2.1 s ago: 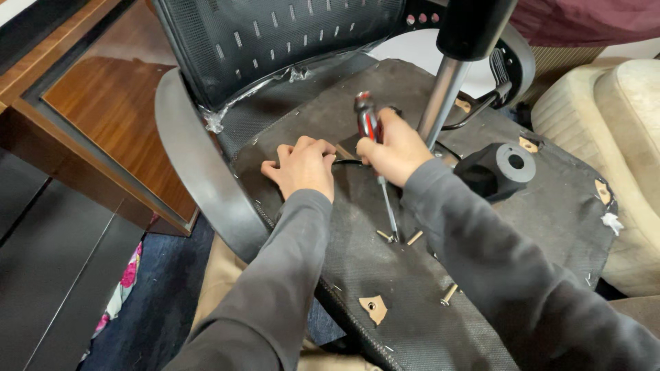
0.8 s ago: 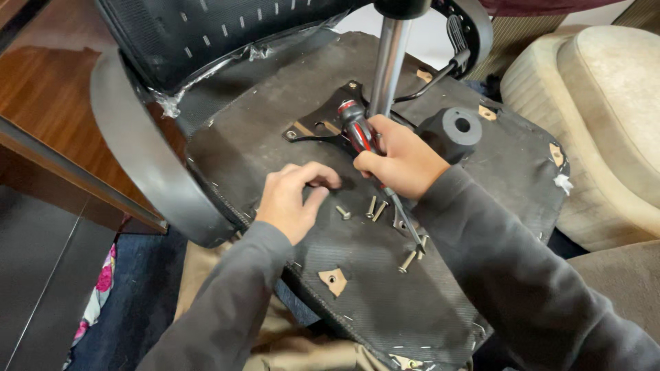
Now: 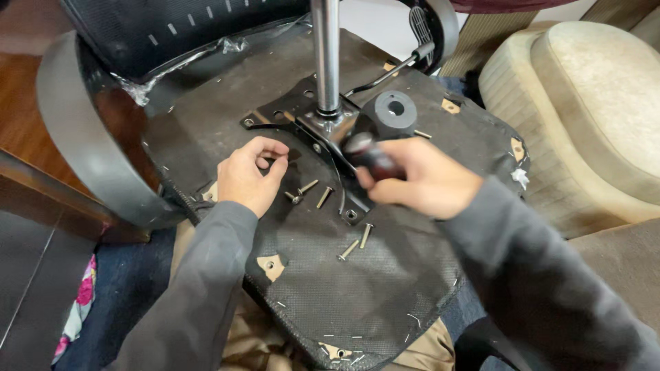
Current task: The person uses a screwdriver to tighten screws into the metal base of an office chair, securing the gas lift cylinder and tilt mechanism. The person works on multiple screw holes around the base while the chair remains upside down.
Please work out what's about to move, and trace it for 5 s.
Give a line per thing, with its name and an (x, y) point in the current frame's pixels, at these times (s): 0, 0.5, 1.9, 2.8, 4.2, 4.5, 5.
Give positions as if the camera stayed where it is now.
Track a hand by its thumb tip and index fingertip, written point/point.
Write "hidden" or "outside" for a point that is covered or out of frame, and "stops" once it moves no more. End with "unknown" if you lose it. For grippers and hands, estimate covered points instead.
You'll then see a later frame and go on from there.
red and black screwdriver: (384, 167) (444, 176) (411, 189) (415, 132) (428, 192) (360, 229) (428, 172)
black office chair: (320, 149) (325, 148) (328, 142) (336, 150) stops
bunch of silver bolts: (308, 193) (304, 185) (282, 167) hidden hidden hidden (320, 229)
left hand: (283, 160)/(282, 152) (283, 164)/(281, 154) (297, 163)/(295, 168) (337, 220)/(318, 195) (311, 217)/(307, 201) (311, 218)/(309, 189) (311, 203)/(293, 174)
right hand: (371, 193)/(366, 183) (411, 163)/(420, 152) (376, 197)/(391, 201) (387, 136)/(386, 112) (412, 199)/(418, 181) (348, 238)/(346, 217) (411, 182)/(416, 168)

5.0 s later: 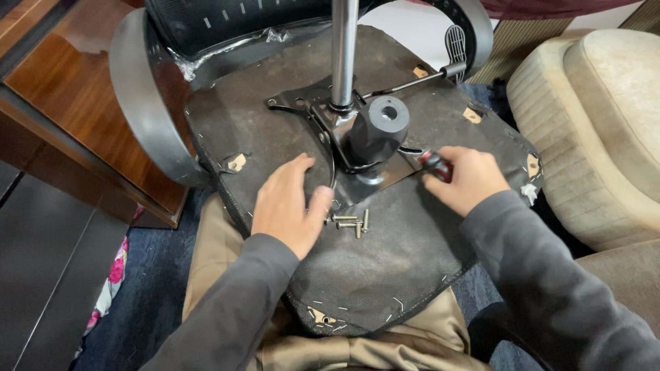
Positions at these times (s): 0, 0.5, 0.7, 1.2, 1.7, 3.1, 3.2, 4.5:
red and black screwdriver: (445, 170) (486, 131) (482, 130) (473, 159) (448, 208) (440, 51) (430, 52) (407, 49)
black office chair: (349, 142) (345, 142) (345, 141) (334, 144) (309, 150) stops
bunch of silver bolts: (330, 217) (281, 207) (261, 203) (209, 193) stops
left hand: (324, 192)/(308, 163) (346, 186)/(324, 160) (346, 189)/(325, 163) (316, 197)/(306, 175) (266, 173)/(259, 171) (392, 176)/(393, 142) (389, 167)/(393, 142) (388, 160)/(367, 117)
right hand: (427, 179)/(434, 165) (468, 138)/(489, 118) (467, 138)/(489, 120) (456, 162)/(483, 145) (425, 221)/(456, 196) (455, 33)/(464, 27) (439, 38)/(450, 29) (401, 46)/(415, 22)

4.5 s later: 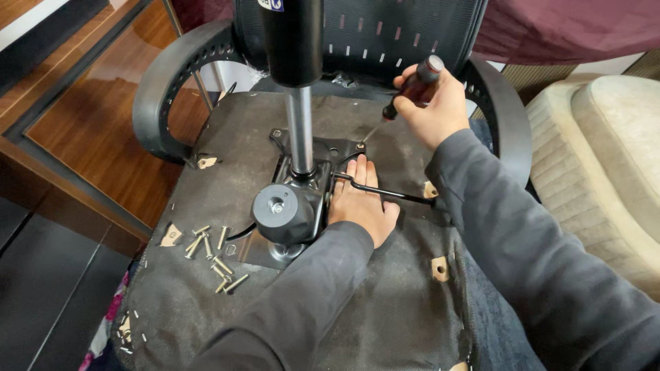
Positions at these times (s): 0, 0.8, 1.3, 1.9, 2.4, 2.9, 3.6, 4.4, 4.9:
right hand: (396, 98)/(408, 75) (403, 96)/(418, 70) (397, 93)/(423, 71) (402, 86)/(425, 62) (395, 88)/(419, 64) (399, 87)/(423, 61) (398, 87)/(420, 62) (399, 88)/(420, 59) (391, 87)/(412, 61)

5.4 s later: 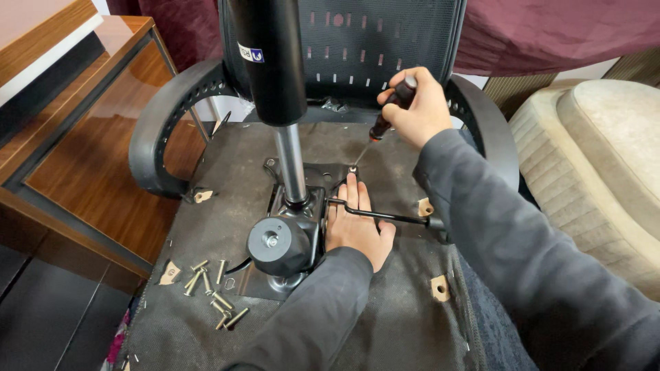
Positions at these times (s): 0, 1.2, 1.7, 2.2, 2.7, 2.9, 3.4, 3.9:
right hand: (380, 109)/(390, 81) (370, 113)/(387, 93) (381, 109)/(397, 81) (380, 115)/(398, 92) (375, 113)/(390, 90) (377, 101)/(403, 88) (388, 102)/(407, 82) (384, 103)/(401, 73)

